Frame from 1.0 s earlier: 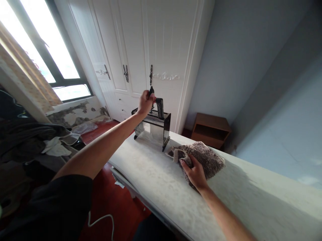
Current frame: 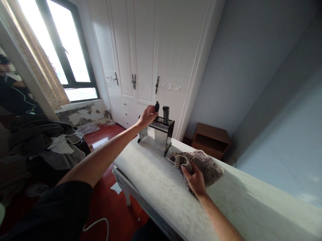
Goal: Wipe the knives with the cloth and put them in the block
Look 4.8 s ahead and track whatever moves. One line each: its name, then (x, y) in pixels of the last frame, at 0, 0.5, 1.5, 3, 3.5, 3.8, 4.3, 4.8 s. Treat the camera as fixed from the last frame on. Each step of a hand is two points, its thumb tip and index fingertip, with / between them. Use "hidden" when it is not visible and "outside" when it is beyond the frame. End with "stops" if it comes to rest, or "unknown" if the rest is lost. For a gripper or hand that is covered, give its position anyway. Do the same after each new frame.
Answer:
brown patterned cloth: (200, 169) (201, 170) outside outside outside outside outside outside
left hand: (157, 113)/(156, 109) (164, 139)/(167, 135) outside (277, 210)/(263, 206) (236, 209)/(231, 204) (236, 216)/(231, 216) (226, 209)/(226, 215) (226, 211)/(225, 218)

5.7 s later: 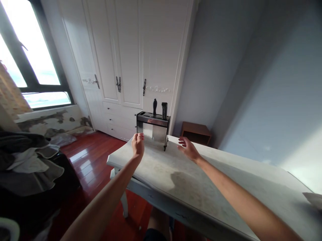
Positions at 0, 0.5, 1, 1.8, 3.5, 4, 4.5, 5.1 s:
black-handled sharpening steel: (154, 110) (155, 110) (155, 110) (172, 111) (282, 133) (301, 137) stops
black and clear knife block: (153, 131) (153, 130) (153, 130) (168, 133) (266, 154) (280, 158) stops
left hand: (139, 135)/(144, 134) (134, 121)/(140, 121) (136, 118)/(142, 119) (153, 118)/(158, 121) (247, 137)/(244, 135) (266, 142)/(258, 137) (237, 154)/(234, 159) (199, 156)/(195, 162)
right hand: (178, 145)/(178, 138) (164, 132)/(168, 121) (165, 133)/(168, 120) (182, 136)/(182, 123) (296, 158)/(294, 152) (311, 163)/(318, 159) outside (221, 174)/(214, 169)

